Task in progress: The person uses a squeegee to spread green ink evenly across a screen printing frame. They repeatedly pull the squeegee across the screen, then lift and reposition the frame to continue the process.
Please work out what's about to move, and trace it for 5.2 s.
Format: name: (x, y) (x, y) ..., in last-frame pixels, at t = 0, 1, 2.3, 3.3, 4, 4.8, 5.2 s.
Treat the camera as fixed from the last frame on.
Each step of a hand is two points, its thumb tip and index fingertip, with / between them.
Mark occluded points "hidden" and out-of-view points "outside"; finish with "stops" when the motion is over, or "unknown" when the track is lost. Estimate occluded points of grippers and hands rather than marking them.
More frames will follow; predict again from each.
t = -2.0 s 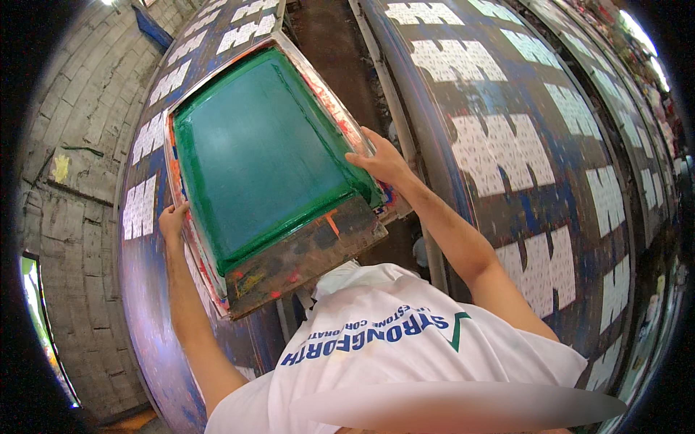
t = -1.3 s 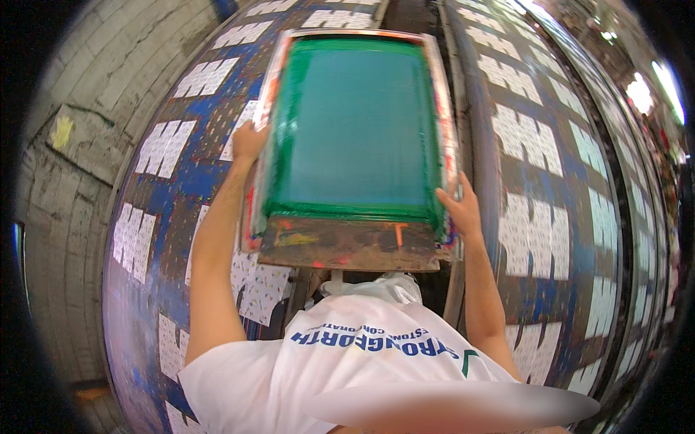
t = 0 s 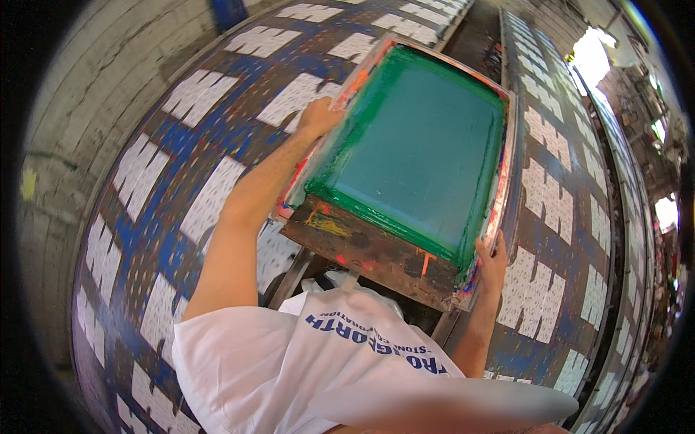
green screen printing frame with squeegee: (407, 168) (463, 70) (474, 30) (479, 22) (481, 14) (480, 9) (473, 4)
left hand: (344, 113)/(332, 105) (420, 40)/(411, 36) (450, 13)/(443, 11) (462, 9)/(457, 8) (466, 4)/(462, 2) (464, 1)/(461, 0) outside
right hand: (480, 237)/(500, 230) (503, 106)/(512, 112) (504, 50)/(509, 54) (504, 34)/(508, 38) (502, 26)/(505, 30) (497, 17)/(500, 20) (487, 7)/(489, 9)

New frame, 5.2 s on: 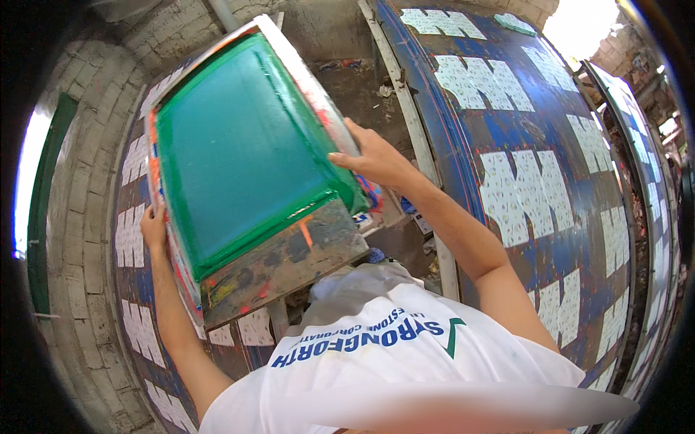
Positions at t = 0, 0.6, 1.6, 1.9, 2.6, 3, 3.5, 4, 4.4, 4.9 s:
green screen printing frame with squeegee: (252, 168) (215, 111) (225, 62) (221, 60) (216, 68) (201, 73) (207, 69) (204, 65) (198, 66) (200, 71)
left hand: (162, 203)/(158, 204) (151, 167)/(147, 175) (171, 114)/(167, 125) (172, 106)/(166, 120) (167, 120)/(166, 132) (172, 117)/(167, 131) (175, 115)/(169, 132) (174, 113)/(172, 125) (175, 108)/(177, 116) (187, 116)/(186, 125)
right hand: (331, 160)/(348, 123) (259, 71)/(267, 56) (258, 24)/(258, 25) (250, 27)/(249, 28) (235, 29)/(233, 35) (221, 38)/(218, 45) (223, 37)/(220, 42) (219, 35)/(215, 38) stops

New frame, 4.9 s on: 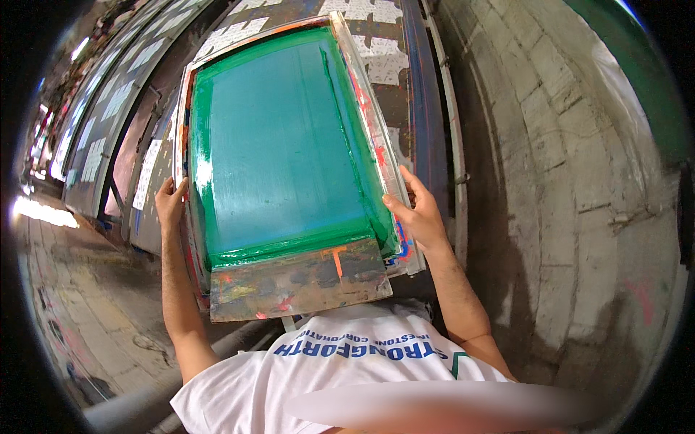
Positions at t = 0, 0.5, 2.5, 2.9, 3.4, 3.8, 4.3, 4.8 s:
green screen printing frame with squeegee: (285, 165) (232, 208) (246, 100) (274, 56) (312, 10) outside outside outside
left hand: (184, 179)/(181, 176) (146, 238)/(142, 233) (176, 223)/(170, 243) (196, 156)/(181, 181) (234, 66)/(213, 90) outside/(262, 8) outside outside
right hand: (385, 197)/(399, 170) (349, 200)/(360, 169) (322, 37)/(313, 34) (351, 14)/(340, 13) outside outside outside outside

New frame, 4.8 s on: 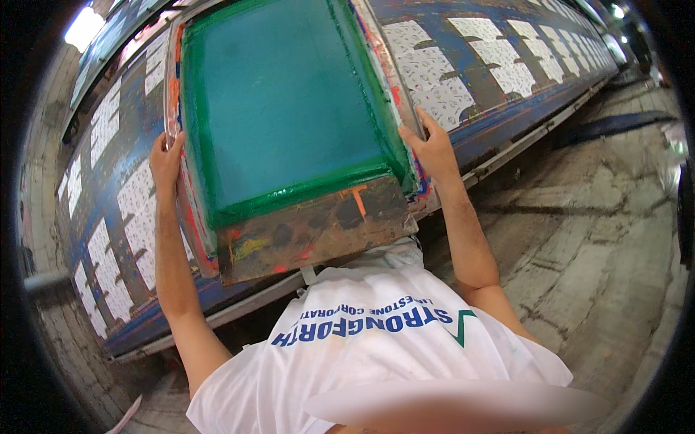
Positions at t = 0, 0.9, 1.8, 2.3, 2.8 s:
green screen printing frame with squeegee: (293, 119) (398, 91) (403, 96) (408, 121) (415, 122)
left hand: (182, 134)/(172, 134) (309, 104)/(296, 109) (314, 106)/(299, 110) (301, 114)/(287, 116) (306, 112)/(289, 116)
right hand: (400, 127)/(418, 108) (475, 90)/(475, 79) (482, 93)/(479, 84) (483, 100)/(478, 91) (490, 106)/(491, 92)

